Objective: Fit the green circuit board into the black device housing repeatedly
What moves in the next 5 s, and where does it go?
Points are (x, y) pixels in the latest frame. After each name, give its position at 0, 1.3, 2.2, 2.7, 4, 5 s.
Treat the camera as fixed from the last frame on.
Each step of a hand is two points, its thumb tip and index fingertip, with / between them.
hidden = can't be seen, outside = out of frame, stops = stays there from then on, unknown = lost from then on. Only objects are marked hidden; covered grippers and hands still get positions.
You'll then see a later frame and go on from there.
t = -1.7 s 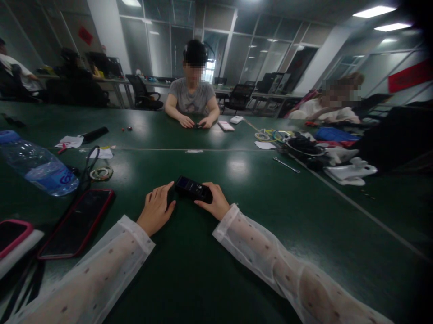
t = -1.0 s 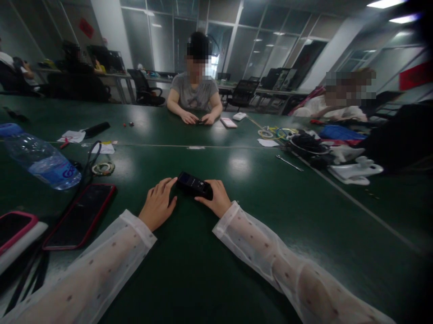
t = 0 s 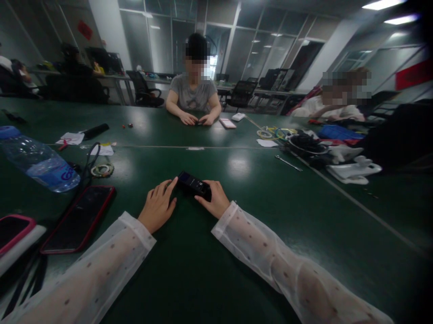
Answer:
black device housing: (195, 185) (209, 176) (207, 178) (208, 176) (207, 178) (196, 179)
left hand: (175, 197)/(177, 178) (175, 198)/(177, 188) stops
right hand: (197, 197)/(201, 183) (210, 184)/(217, 176) (209, 186)/(214, 176) (210, 184)/(216, 175) (209, 186)/(215, 175) (202, 192)/(210, 178)

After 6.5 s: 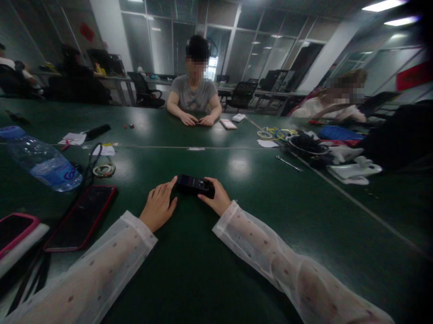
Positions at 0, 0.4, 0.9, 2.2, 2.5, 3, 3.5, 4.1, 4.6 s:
black device housing: (196, 185) (196, 186) (196, 186) (199, 187) (198, 187) (196, 187) (195, 186) (199, 184) (213, 175)
left hand: (175, 197)/(176, 178) (176, 198)/(178, 179) (176, 197)/(178, 180) (175, 198)/(179, 181) (176, 198)/(179, 181) (175, 197)/(178, 180) (176, 198)/(177, 179) (176, 198)/(177, 186) (176, 198)/(178, 187)
right hand: (200, 195)/(204, 179) (200, 198)/(204, 180) (200, 198)/(204, 183) (201, 198)/(207, 183) (201, 197)/(207, 183) (198, 199)/(205, 185) (198, 199)/(204, 184) (200, 193)/(206, 181) (213, 182)/(223, 177)

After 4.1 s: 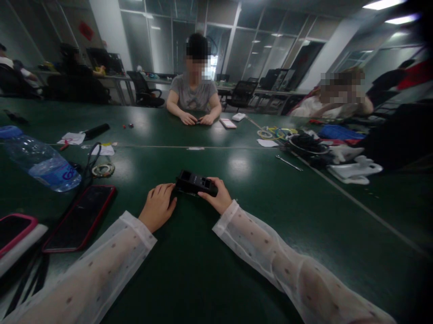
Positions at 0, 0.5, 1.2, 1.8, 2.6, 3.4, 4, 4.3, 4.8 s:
black device housing: (198, 184) (213, 175) (211, 178) (211, 177) (197, 180) (194, 185) stops
right hand: (199, 193)/(206, 181) (213, 182)/(223, 177) (212, 185)/(221, 175) (213, 185)/(221, 176) (203, 189)/(208, 176) (199, 197)/(204, 182) (199, 196)/(204, 182) (199, 196)/(204, 178) (199, 196)/(204, 182)

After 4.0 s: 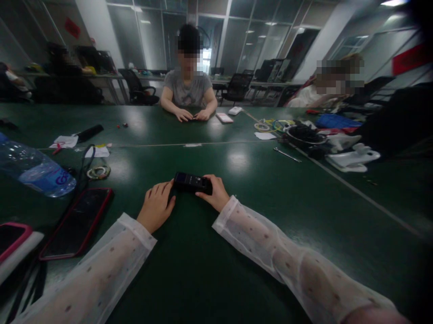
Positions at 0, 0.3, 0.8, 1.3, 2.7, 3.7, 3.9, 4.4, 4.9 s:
black device housing: (193, 183) (193, 183) (194, 183) (195, 182) (208, 168) (209, 175) (209, 174) (199, 173) (195, 180)
right hand: (198, 193)/(202, 179) (198, 194)/(202, 175) (198, 193)/(202, 179) (198, 191)/(203, 178) (210, 179)/(220, 169) (211, 183)/(219, 171) (211, 182)/(217, 172) (204, 184)/(210, 169) (199, 190)/(203, 175)

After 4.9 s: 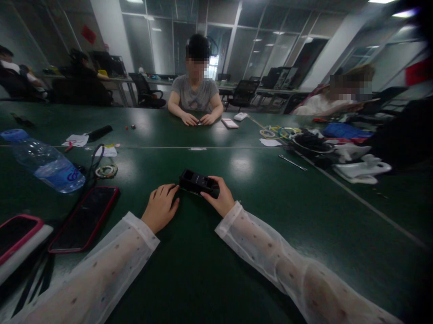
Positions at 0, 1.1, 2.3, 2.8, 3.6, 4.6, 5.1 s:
black device housing: (200, 183) (198, 186) (198, 185) (198, 185) (201, 181) (211, 179) (211, 179)
left hand: (178, 198)/(180, 188) (177, 197)/(179, 179) (179, 198)/(179, 183) (178, 198)/(179, 188) stops
right hand: (203, 193)/(208, 178) (203, 197)/(207, 182) (202, 196)/(206, 182) (202, 195)/(207, 181) (204, 190)/(211, 176) (214, 187)/(223, 174) (212, 189)/(219, 179)

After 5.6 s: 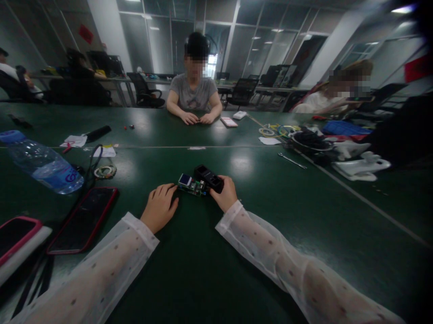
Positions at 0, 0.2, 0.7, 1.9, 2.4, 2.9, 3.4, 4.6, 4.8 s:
black device housing: (209, 178) (209, 178) (210, 177) (196, 186) stops
left hand: (177, 198)/(179, 187) (177, 198)/(179, 187) (177, 198)/(179, 187) (177, 198)/(178, 187) (177, 197)/(177, 178) (177, 198)/(177, 181) stops
right hand: (211, 188)/(216, 177) (211, 188)/(216, 177) (212, 186)/(218, 176) (201, 195)/(204, 179) stops

